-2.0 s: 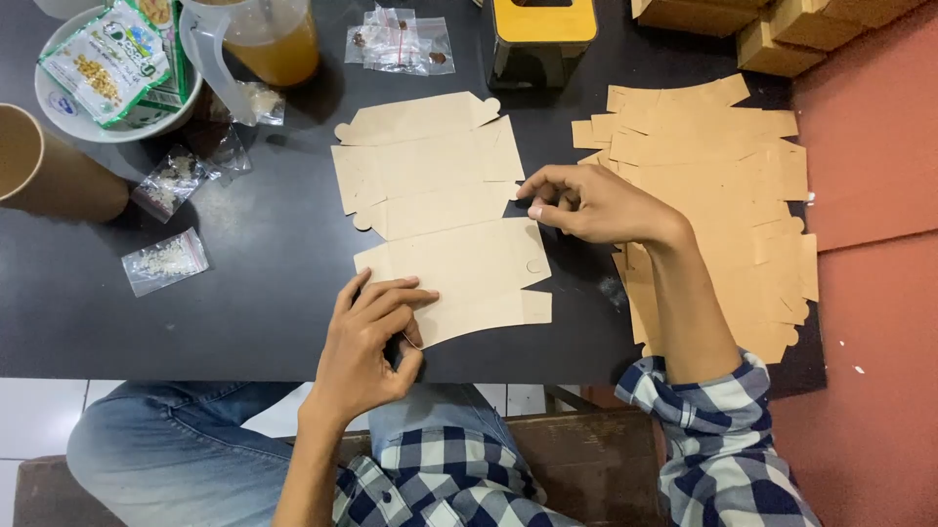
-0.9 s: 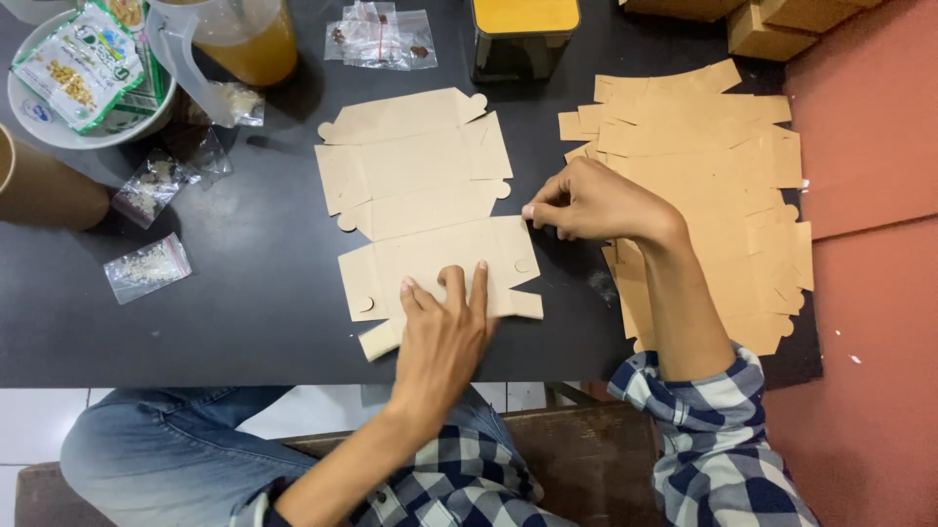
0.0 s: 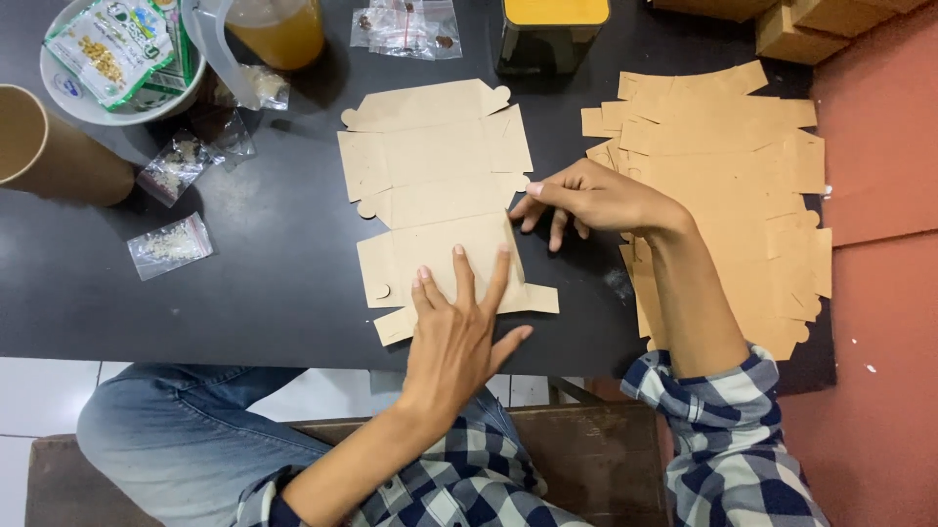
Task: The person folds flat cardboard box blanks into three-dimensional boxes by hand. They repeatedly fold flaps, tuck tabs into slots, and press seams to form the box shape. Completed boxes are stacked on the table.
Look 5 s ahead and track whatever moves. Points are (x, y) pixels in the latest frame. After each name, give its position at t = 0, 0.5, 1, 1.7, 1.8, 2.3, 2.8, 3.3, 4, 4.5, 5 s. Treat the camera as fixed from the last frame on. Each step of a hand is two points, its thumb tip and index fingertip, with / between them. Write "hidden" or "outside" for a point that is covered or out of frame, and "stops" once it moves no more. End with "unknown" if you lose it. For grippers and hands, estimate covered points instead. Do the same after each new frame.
flat cardboard box blank: (443, 209) (432, 211) (418, 209) (414, 206) (415, 204) (415, 207) (410, 202) (413, 195) stops
left hand: (531, 328)/(503, 250) (522, 335)/(493, 258) (490, 334)/(473, 261) (487, 329)/(464, 257) (488, 329)/(467, 260) (482, 319)/(467, 265) (453, 291)/(452, 269) (454, 233)/(434, 216) (448, 229)/(444, 182) stops
right hand: (528, 185)/(513, 218) (504, 231)/(487, 179) (482, 276)/(465, 161) (474, 226)/(467, 159) (476, 214)/(468, 158) (474, 284)/(460, 160) (462, 256)/(458, 160) (460, 222)/(460, 164) (455, 281)/(436, 167) (460, 206)/(441, 169) (459, 274)/(440, 168)

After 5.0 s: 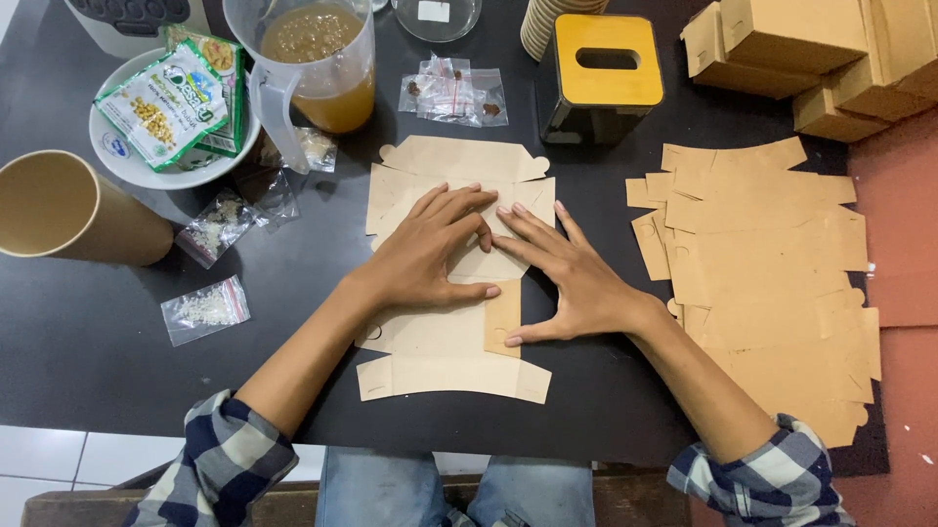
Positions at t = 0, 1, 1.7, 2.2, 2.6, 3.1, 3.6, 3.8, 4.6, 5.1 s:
flat cardboard box blank: (454, 265) (454, 269) (482, 259) stops
left hand: (498, 300)/(493, 251) (374, 301)/(357, 285) (431, 282)/(433, 257) (420, 302)/(433, 246) (426, 349)/(453, 229) (419, 300)/(433, 228) (418, 323)/(444, 231) (427, 347)/(451, 236) (423, 281)/(435, 231) (425, 341)/(448, 238)
right hand: (504, 351)/(488, 241) (497, 301)/(432, 242) (518, 283)/(450, 255) (501, 283)/(445, 295) stops

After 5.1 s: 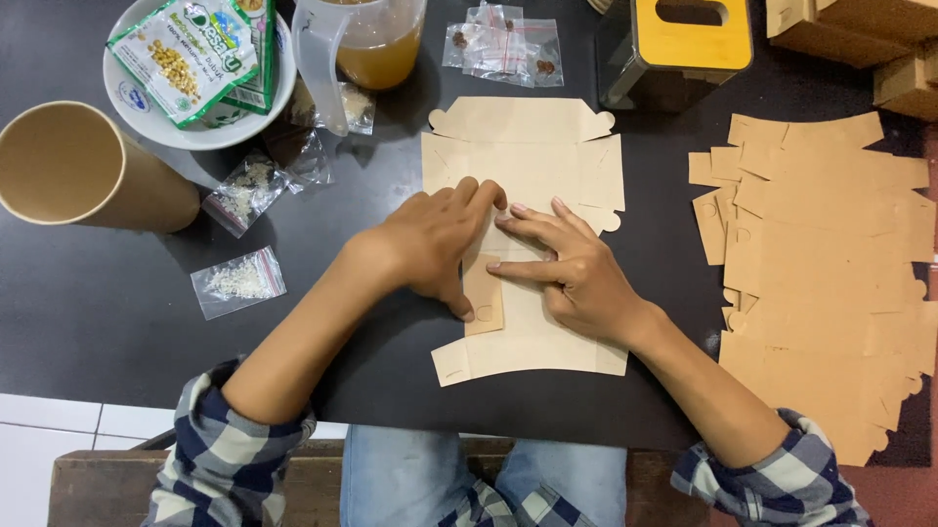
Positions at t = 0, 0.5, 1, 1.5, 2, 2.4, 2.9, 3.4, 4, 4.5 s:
flat cardboard box blank: (525, 239) (524, 241) (533, 239) (584, 190) (534, 254) (521, 260) (526, 266) (510, 281) (508, 285) (507, 288)
left hand: (466, 321)/(492, 211) (466, 276)/(482, 199) (457, 295)/(477, 255) (489, 230)/(521, 210) (460, 150)/(466, 143) (461, 188)/(445, 158) (510, 207)/(469, 177) (537, 235)/(513, 181) (556, 275)/(555, 209) (557, 281)/(548, 209)
right hand: (550, 257)/(492, 272) (586, 253)/(534, 258) (614, 271)/(580, 279) (663, 216)/(660, 196) (638, 212)/(626, 212) (600, 230)/(601, 230) (589, 218)/(612, 196) (560, 244)/(579, 213) (564, 259)/(583, 161) (568, 210)/(593, 146)

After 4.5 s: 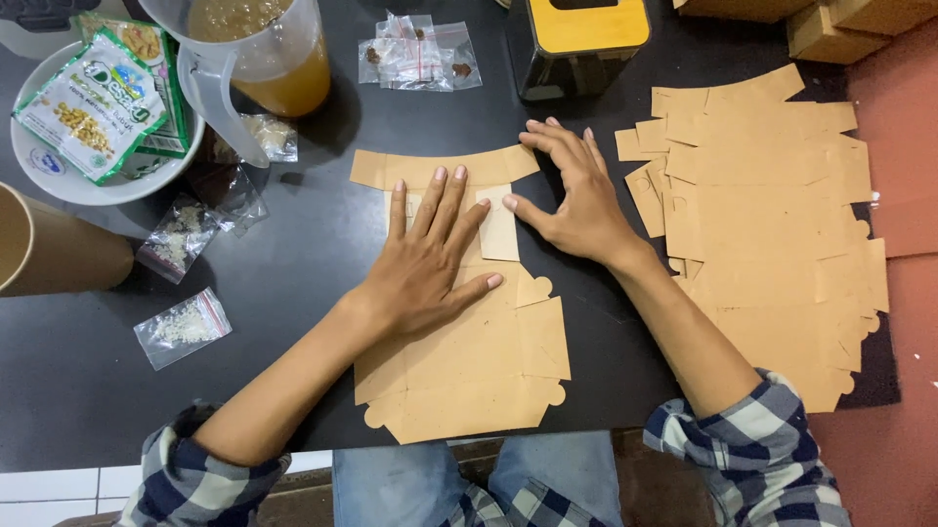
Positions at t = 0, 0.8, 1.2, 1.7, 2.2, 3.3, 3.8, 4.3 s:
right hand: (505, 204)/(519, 138) (505, 261)/(508, 144) (505, 214)/(513, 143) (506, 240)/(509, 141) (508, 258)/(507, 141) (507, 258)/(506, 143) (507, 249)/(509, 143) (505, 207)/(514, 143)

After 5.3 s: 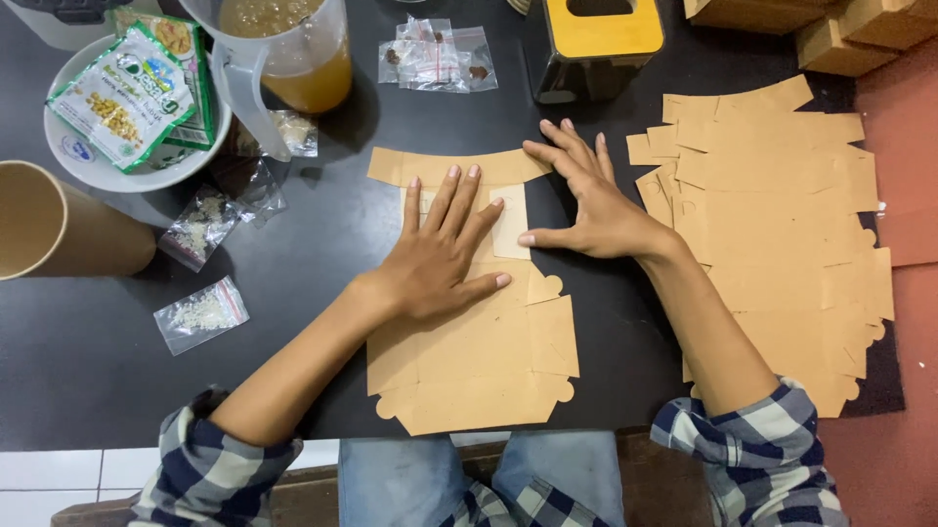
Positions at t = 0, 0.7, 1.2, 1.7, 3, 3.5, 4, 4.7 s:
left hand: (511, 276)/(500, 206) (400, 232)/(449, 183) (400, 225)/(425, 158) (412, 225)/(430, 163) (412, 189)/(419, 129) (418, 257)/(428, 147) (412, 223)/(428, 148) (415, 241)/(425, 151)
right hand: (521, 246)/(519, 148) (509, 206)/(460, 163) (491, 214)/(431, 227) (507, 228)/(433, 223) stops

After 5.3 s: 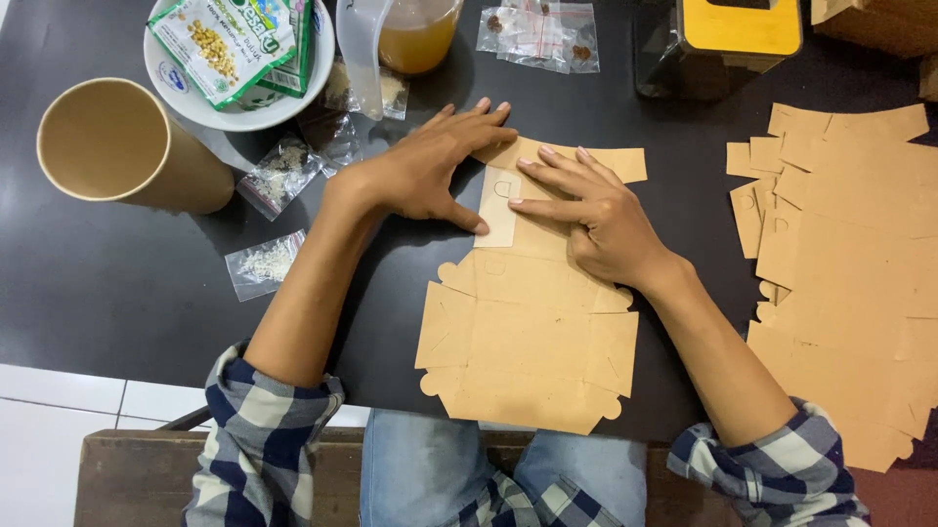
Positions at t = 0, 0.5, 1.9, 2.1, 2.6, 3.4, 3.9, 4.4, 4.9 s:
flat cardboard box blank: (533, 277) (534, 275) (536, 281) (536, 279) (531, 287) (557, 206) (549, 271) (519, 262) (521, 263)
left hand: (483, 236)/(517, 133) (497, 163)/(504, 128) (485, 177)/(486, 173) (493, 178)/(484, 172) (513, 208)/(482, 171) (480, 129)/(488, 55) (464, 307)/(535, 267) (565, 274)/(573, 184) (579, 253)/(571, 176)
right hand: (584, 219)/(514, 205) (583, 220)/(513, 204) (653, 236)/(610, 221) (642, 291)/(627, 265) (602, 319)/(618, 296) (682, 182)/(669, 173) (680, 281)/(662, 285) (646, 264)/(626, 249) (600, 240)/(581, 241)

